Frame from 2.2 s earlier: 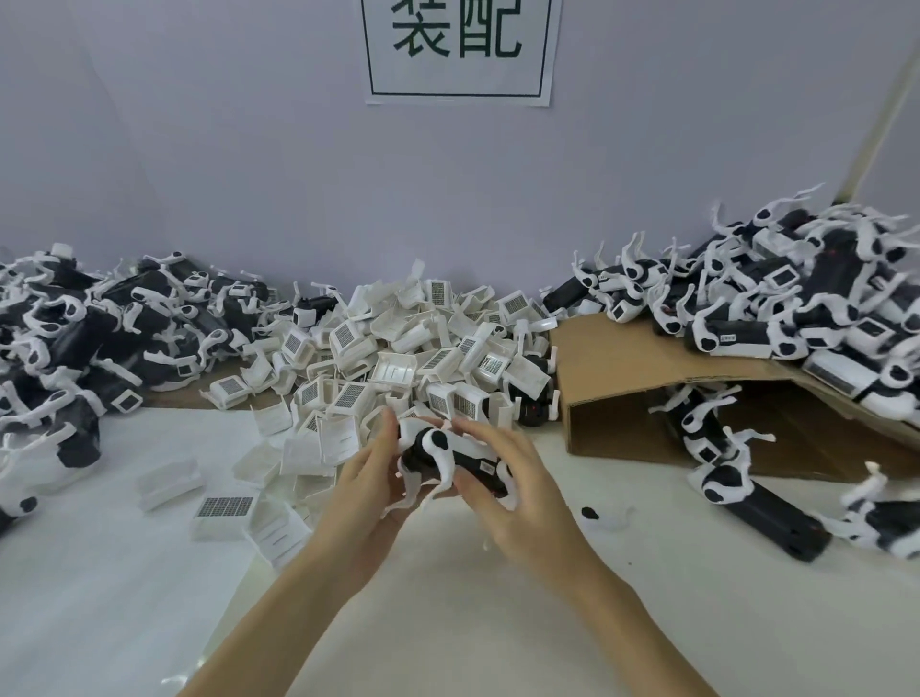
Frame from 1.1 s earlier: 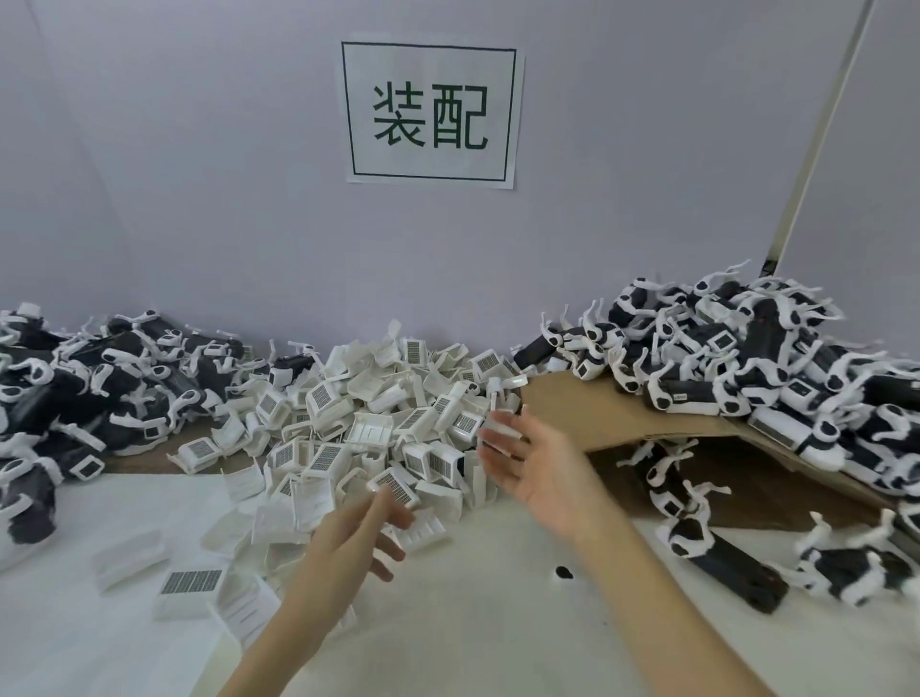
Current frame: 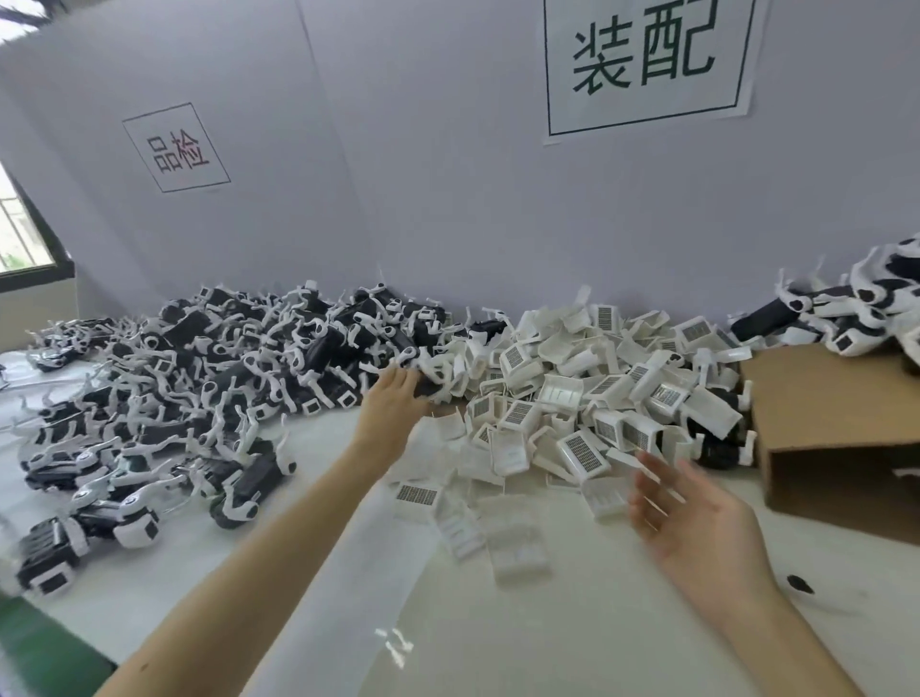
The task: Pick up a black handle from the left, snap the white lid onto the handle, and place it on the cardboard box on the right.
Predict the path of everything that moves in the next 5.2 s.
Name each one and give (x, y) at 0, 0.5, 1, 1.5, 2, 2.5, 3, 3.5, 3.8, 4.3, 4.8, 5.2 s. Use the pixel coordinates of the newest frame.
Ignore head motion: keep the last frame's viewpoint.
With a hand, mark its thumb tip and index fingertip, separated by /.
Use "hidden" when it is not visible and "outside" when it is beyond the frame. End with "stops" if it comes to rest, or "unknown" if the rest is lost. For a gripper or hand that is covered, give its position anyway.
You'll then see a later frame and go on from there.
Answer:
black handle with white legs: (425, 379) (658, 471) (662, 482) (657, 479) (679, 516) (637, 498) (649, 494) (637, 489) (624, 503) (624, 512) (638, 509) (663, 509)
left hand: (400, 413)/(422, 401) (591, 484)/(661, 481) (625, 500)/(586, 425) (614, 482)/(600, 451) (691, 553)/(657, 444) (670, 513)/(624, 476) (633, 483)/(610, 456) (580, 430)/(608, 434) (583, 472)/(591, 434) (583, 450)/(588, 443) (614, 489)/(610, 448) (635, 516)/(623, 446)
right hand: (671, 459)/(635, 457) (678, 429)/(647, 436) (708, 460)/(680, 456) (676, 490)/(665, 460) (661, 545)/(657, 460) (632, 537)/(620, 471) (641, 523)/(657, 473) (644, 540)/(665, 459) (649, 509)/(682, 457) (657, 498)/(652, 473) (678, 484)/(631, 518) (701, 500)/(634, 553)

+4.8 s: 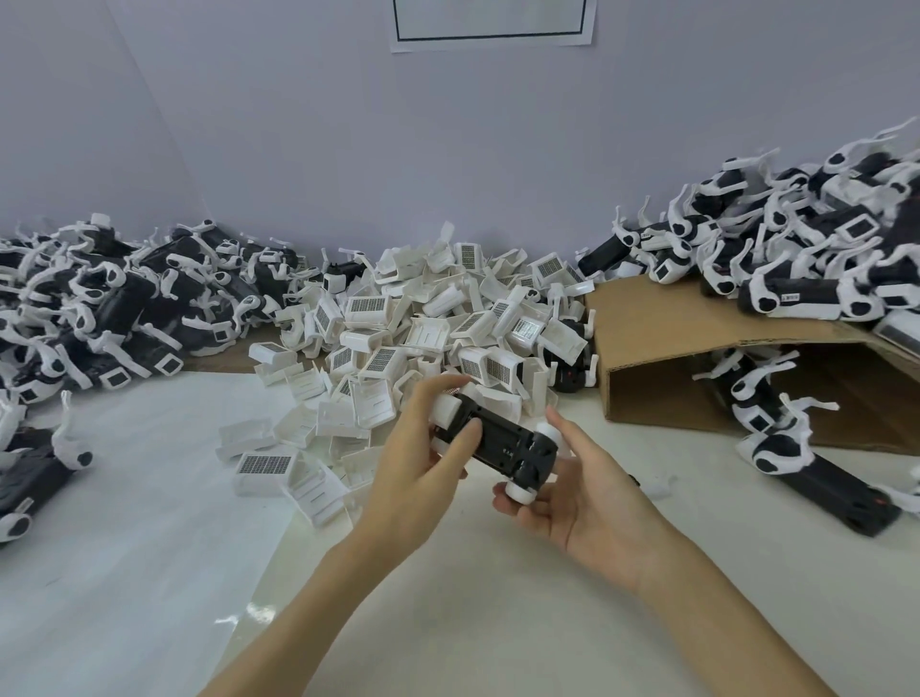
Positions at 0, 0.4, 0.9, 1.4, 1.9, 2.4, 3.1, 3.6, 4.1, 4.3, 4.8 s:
black handle with white legs: (496, 441) (522, 436) (487, 406) (499, 415) (401, 380) (390, 401) (403, 409) (400, 409) (394, 409) (396, 408) (445, 429)
white lid with barcode: hidden hidden hidden hidden hidden (473, 424) (473, 424) (473, 424) (481, 438) (517, 438) (549, 438)
left hand: (476, 424)/(471, 384) (495, 447)/(483, 380) (437, 385)/(463, 390) (520, 436)/(471, 349) (367, 359)/(370, 369) (349, 369)/(368, 393) (367, 379)/(382, 402) (368, 383)/(380, 408) (359, 383)/(372, 402) (360, 381)/(374, 400) (414, 387)/(419, 402)
right hand: (534, 410)/(495, 450) (554, 422)/(499, 481) (554, 405)/(508, 441) (499, 450)/(494, 407) (516, 438)/(513, 399) (497, 480)/(497, 462) (476, 478)/(483, 459) (489, 469)/(469, 417) (503, 467)/(460, 443) (507, 459)/(500, 413) (553, 401)/(550, 387)

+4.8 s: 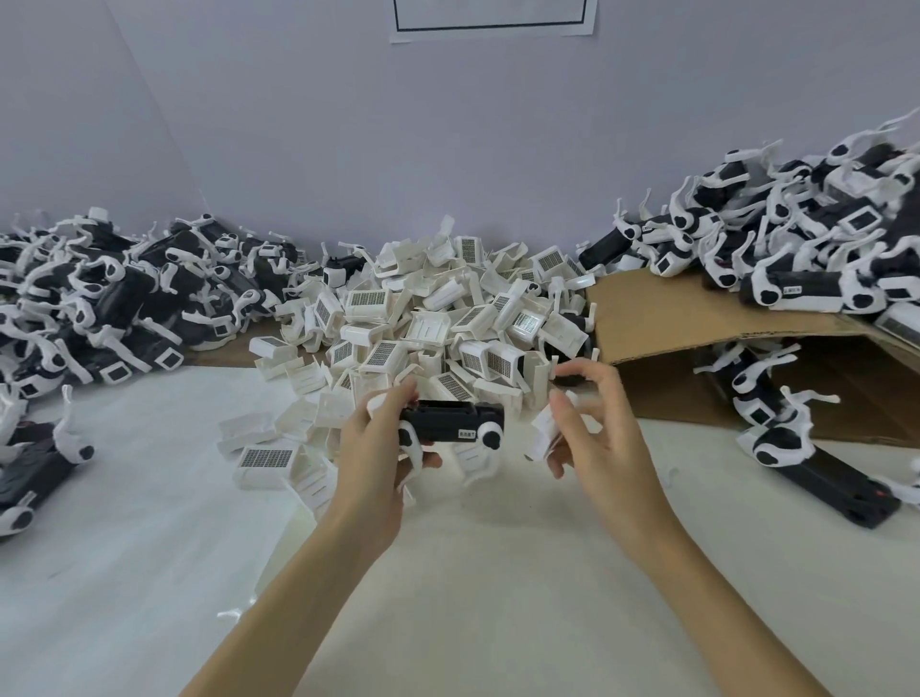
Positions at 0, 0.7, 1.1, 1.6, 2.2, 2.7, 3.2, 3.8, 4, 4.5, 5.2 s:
black handle with white legs: (446, 423) (491, 444) (490, 446) (493, 436) (499, 439) (503, 441) (504, 420) (499, 438) (472, 418) (906, 71) hidden
white lid with barcode: (551, 430) (509, 443) (506, 445) (512, 445) (512, 448) (511, 451) (519, 417) (515, 431) (485, 397) hidden hidden
left hand: (415, 380)/(420, 396) (471, 392)/(477, 409) (475, 401)/(483, 403) (490, 434)/(486, 387) (489, 437)/(490, 395) (501, 448)/(487, 384) (490, 437)/(480, 387) (482, 409)/(477, 422) (425, 378)/(434, 431) (394, 357)/(447, 395) (271, 324)/(257, 329)
right hand: (554, 393)/(551, 380) (485, 460)/(488, 410) (481, 478)/(482, 410) (494, 461)/(498, 399) (510, 453)/(510, 426) (496, 478)/(503, 436) (514, 457)/(519, 409) (501, 465)/(505, 410) (508, 430)/(493, 406) (829, 128)/(687, 216) (557, 377)/(519, 385)

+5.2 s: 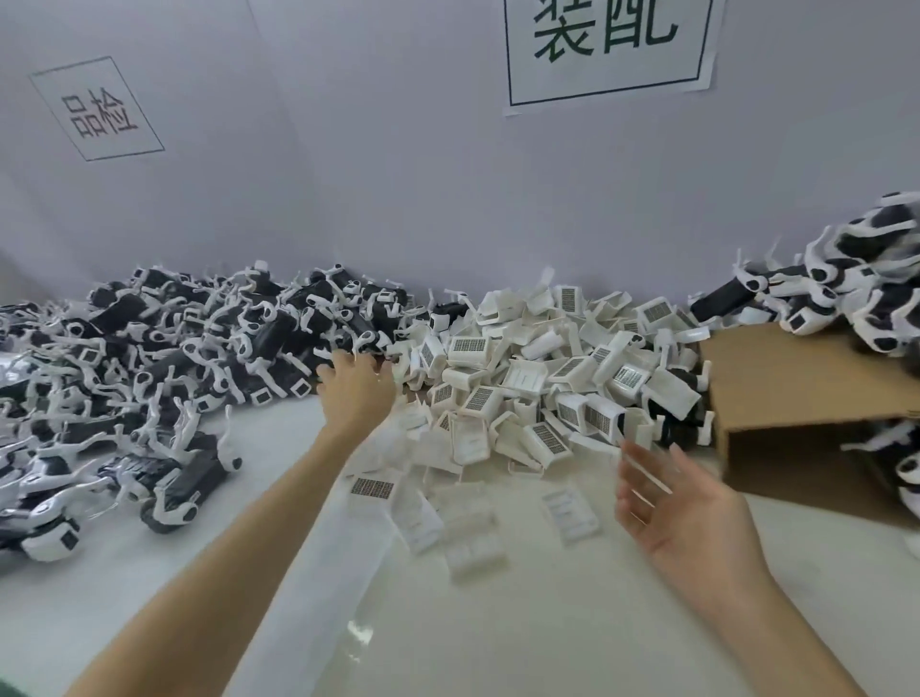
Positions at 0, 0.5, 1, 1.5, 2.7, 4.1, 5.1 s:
black handle with white legs: hidden hidden (399, 353) (613, 428) (614, 472) (635, 501) (582, 488)
left hand: (383, 365)/(371, 368) (337, 375)/(335, 371) (402, 348)/(403, 340) (588, 450)/(590, 443) (578, 452)/(574, 448) (656, 542)/(631, 449) (540, 430)/(539, 454)
right hand: (662, 441)/(619, 446) (656, 440)/(600, 443) (654, 441)/(603, 444) (657, 429)/(649, 397) (656, 467)/(637, 452) (608, 540)/(602, 476) (611, 517)/(619, 454)

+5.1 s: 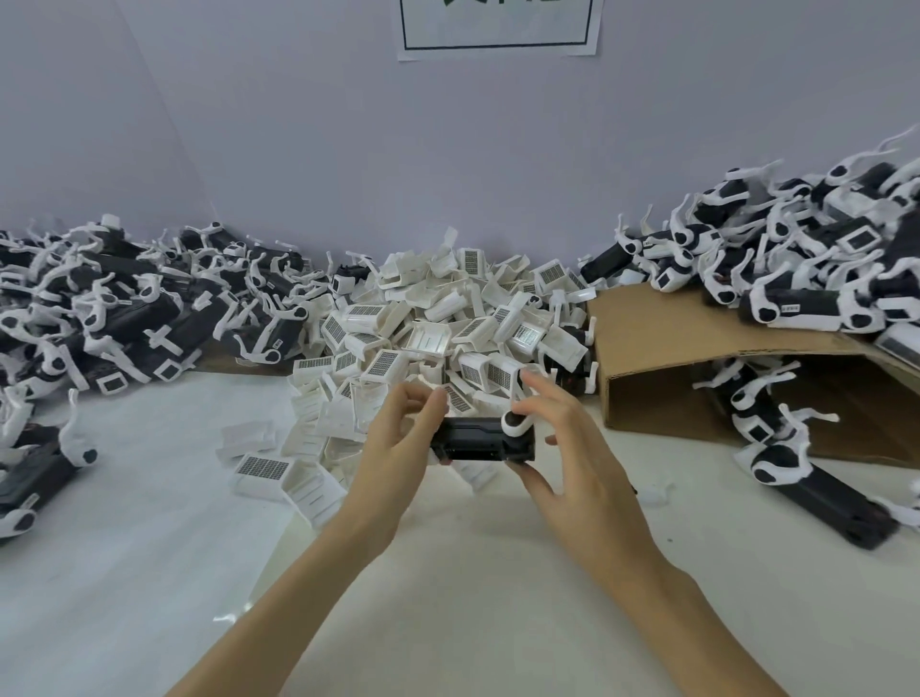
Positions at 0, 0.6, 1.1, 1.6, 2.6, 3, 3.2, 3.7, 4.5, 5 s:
black handle with white legs: (483, 440) (475, 430) (405, 392) (442, 419) (491, 458) (505, 458) (505, 460) (502, 459) (506, 445) (508, 449)
white lid with barcode: (479, 474) (479, 474) (480, 480) (541, 426) (494, 441) (507, 438) (507, 440) (504, 443) (504, 458) (510, 452)
left hand: (442, 388)/(443, 412) (484, 435)/(457, 396) (402, 358)/(375, 375) (441, 385)/(415, 403) (474, 401)/(473, 403) (504, 465)/(501, 419) (504, 467)/(499, 423) (503, 467)/(493, 427) (499, 467)/(493, 399) (500, 453)/(500, 407)
right hand: (510, 464)/(515, 404) (537, 423)/(517, 419) (466, 502)/(459, 481) (539, 436)/(553, 409) (488, 482)/(502, 424) (504, 482)/(513, 416) (506, 483)/(515, 420) (505, 480)/(512, 426) (508, 482)/(524, 430) (508, 462)/(519, 434)

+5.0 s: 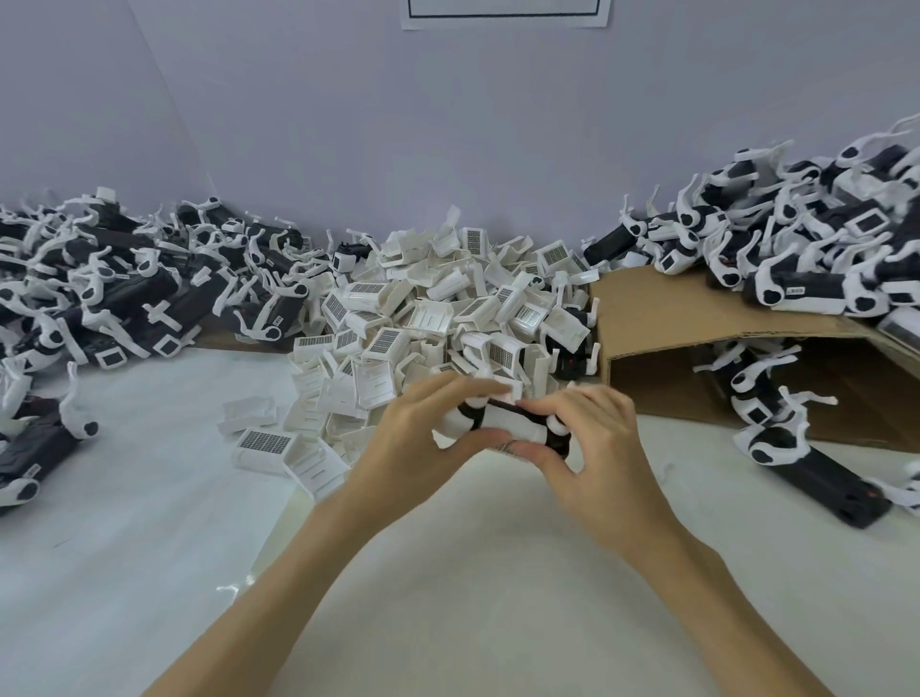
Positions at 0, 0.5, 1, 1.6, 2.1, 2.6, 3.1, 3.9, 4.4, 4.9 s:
black handle with white legs: (510, 425) (508, 424) (497, 444) (514, 418) (505, 413) (549, 430) (490, 417) (503, 380) (874, 123) (868, 138)
white lid with barcode: (513, 427) (518, 432) (509, 436) (518, 396) (511, 395) (500, 409) (488, 423) (513, 370) (898, 124) (858, 144)
left hand: (503, 429)/(503, 384) (508, 431)/(502, 370) (502, 451)/(474, 410) (514, 408)/(476, 409) (473, 368)/(477, 409) (508, 440)/(511, 388) (462, 366)/(449, 397) (481, 404)/(463, 355) (427, 354)/(462, 368) (444, 384)/(450, 398)
right hand: (510, 438)/(521, 411) (502, 458)/(508, 434) (526, 425)/(510, 410) (530, 449)/(523, 383) (508, 426)/(507, 392) (570, 406)/(541, 443) (527, 402)/(525, 375) (501, 424)/(505, 403) (798, 141)/(715, 178) (558, 370)/(529, 369)

